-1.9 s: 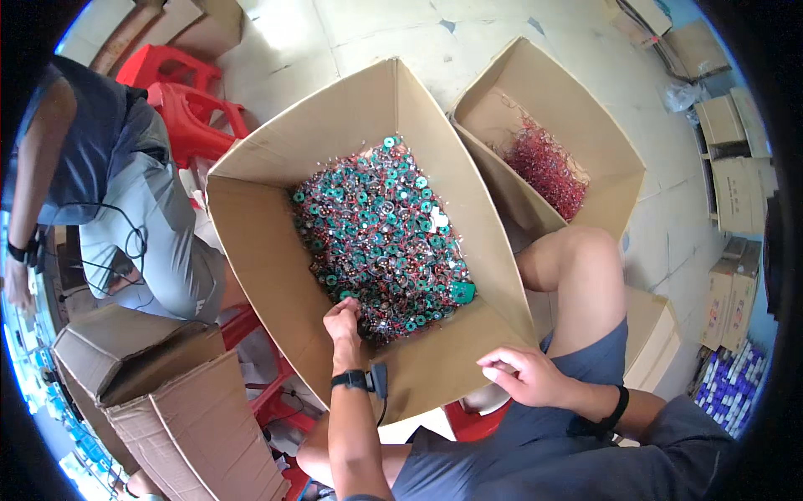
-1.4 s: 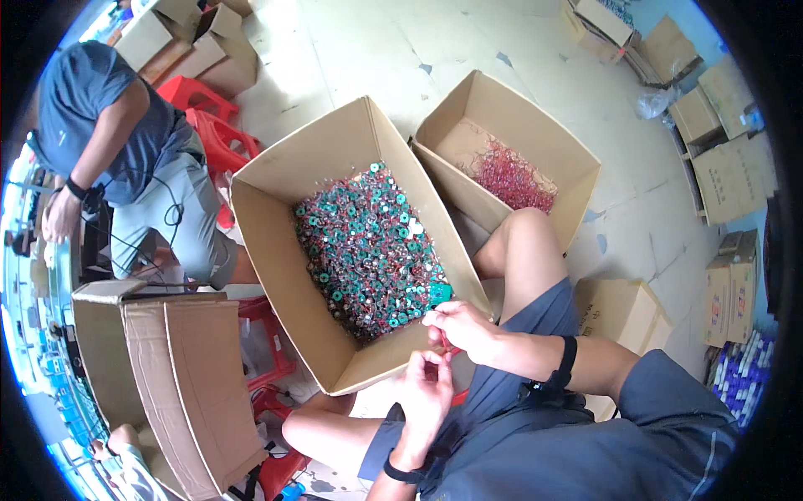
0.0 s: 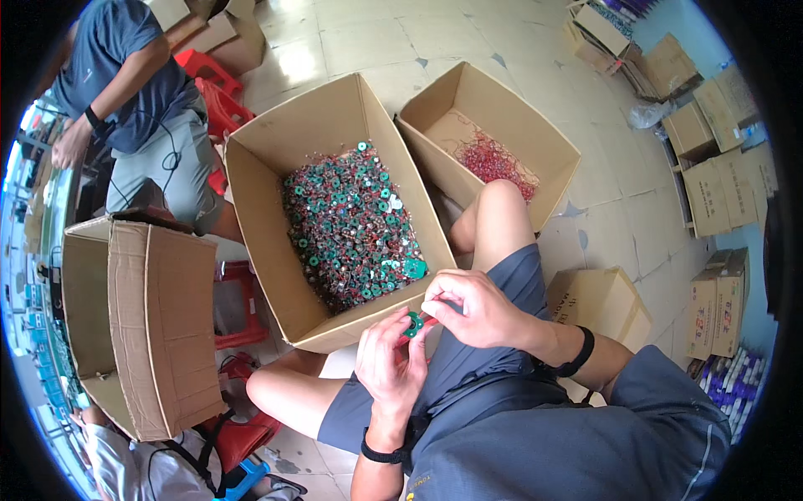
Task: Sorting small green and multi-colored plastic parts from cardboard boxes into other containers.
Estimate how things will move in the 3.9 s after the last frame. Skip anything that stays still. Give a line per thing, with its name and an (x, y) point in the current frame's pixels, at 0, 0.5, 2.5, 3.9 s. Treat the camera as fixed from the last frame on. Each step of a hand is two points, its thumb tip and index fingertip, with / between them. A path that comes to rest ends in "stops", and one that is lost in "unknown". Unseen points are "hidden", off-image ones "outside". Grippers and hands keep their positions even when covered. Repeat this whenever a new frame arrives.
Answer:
small green ring-shaped part: (413, 324) (408, 325) (394, 314) (311, 345)
left hand: (423, 327)/(406, 319) (425, 326)/(398, 330) (403, 318)/(374, 319) (335, 345)/(271, 350)
right hand: (427, 306)/(434, 303) (425, 314)/(433, 315) (400, 312)/(408, 312) (547, 145)/(542, 145)

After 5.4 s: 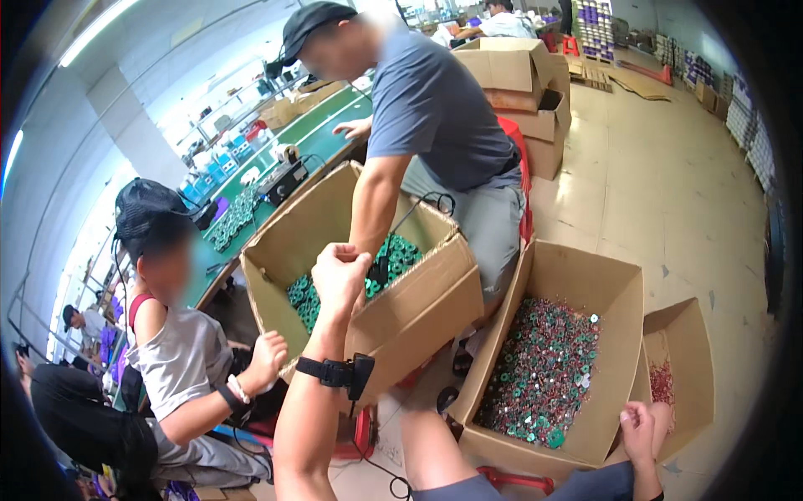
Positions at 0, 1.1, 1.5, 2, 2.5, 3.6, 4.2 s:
left hand: (366, 256)/(353, 251) (331, 291)/(325, 292) (328, 296)/(325, 295) (356, 298)/(351, 291) (476, 240)/(464, 244) (509, 389)/(509, 389) (574, 467)/(572, 463)
right hand: (628, 414)/(629, 408) (601, 426)/(604, 419) (595, 426)/(598, 419) (588, 435)/(592, 428) (586, 440)/(589, 433) (583, 454)/(585, 447) (581, 435)/(569, 441)

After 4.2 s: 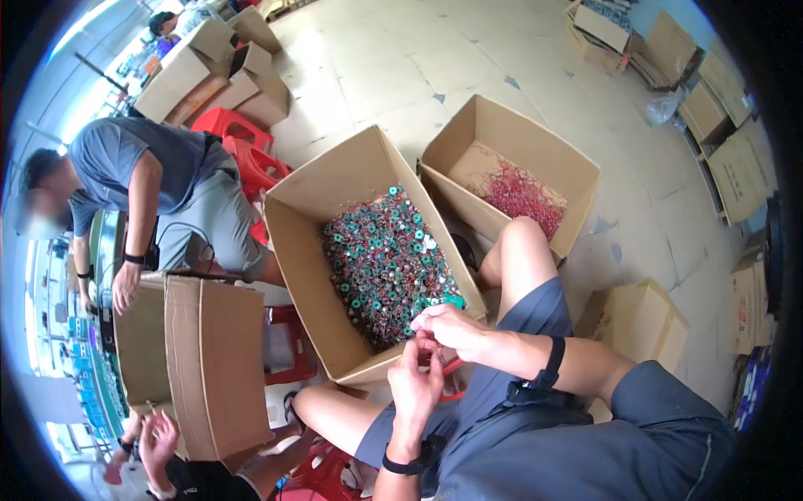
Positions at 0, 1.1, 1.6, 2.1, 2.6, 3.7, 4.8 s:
small green ring-shaped part: hidden hidden hidden (470, 390) (467, 382) (445, 361) (413, 359)
left hand: (434, 349)/(427, 348) (393, 350)/(391, 350) (398, 356)/(403, 353) (482, 394)/(475, 372) (481, 384)/(465, 367) (454, 364)/(426, 357) (421, 362)/(394, 359)
right hand: (417, 315)/(412, 328) (467, 279)/(465, 273) (464, 290)/(466, 293) (484, 385)/(490, 382) (485, 374)/(487, 371) (450, 341)/(458, 342) (416, 340)/(431, 338)

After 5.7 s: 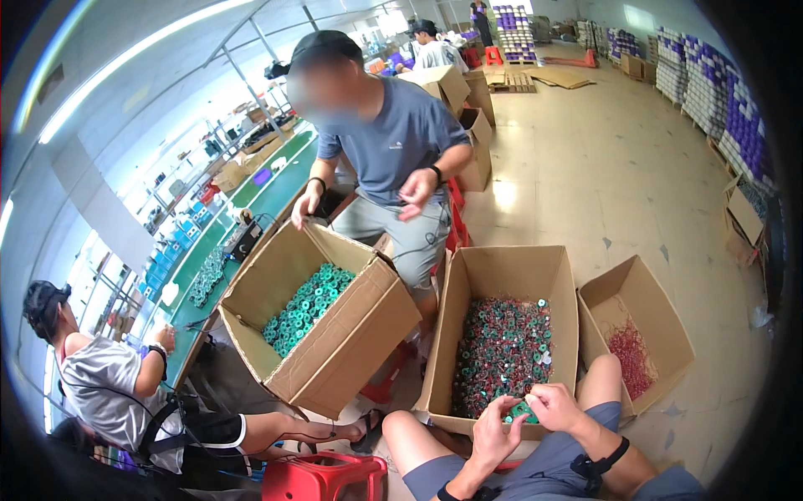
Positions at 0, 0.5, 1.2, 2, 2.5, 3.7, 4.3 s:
small green ring-shaped part: (519, 410) (519, 418) (526, 420) (548, 436) (549, 436) (543, 423) (538, 425)
left hand: (523, 413)/(509, 396) (524, 423)/(511, 406) (528, 426)/(511, 407) (549, 443)/(535, 423) (550, 442)/(540, 422) (541, 434)/(529, 415) (539, 431)/(528, 415)
right hand: (528, 400)/(538, 404) (529, 408)/(536, 413) (533, 414)/(542, 418) (556, 430)/(560, 434) (559, 432)/(562, 435) (551, 421)/(552, 424) (547, 421)/(551, 426)

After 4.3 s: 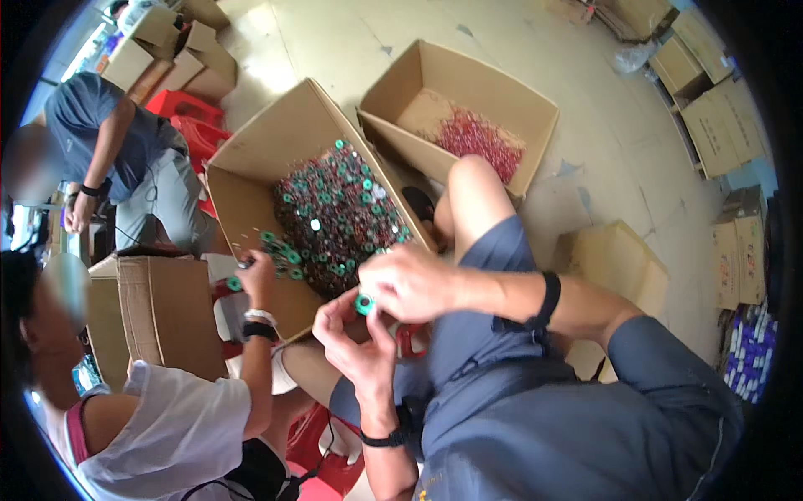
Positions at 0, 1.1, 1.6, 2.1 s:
small green ring-shaped part: (364, 303) (363, 297) (344, 302) (323, 319)
left hand: (376, 307)/(337, 304) (371, 306)/(334, 301) (349, 306)/(317, 300) (329, 324)/(297, 322)
right hand: (372, 293)/(383, 293) (365, 284)/(373, 278) (348, 278)/(356, 276) (505, 115)/(496, 119)

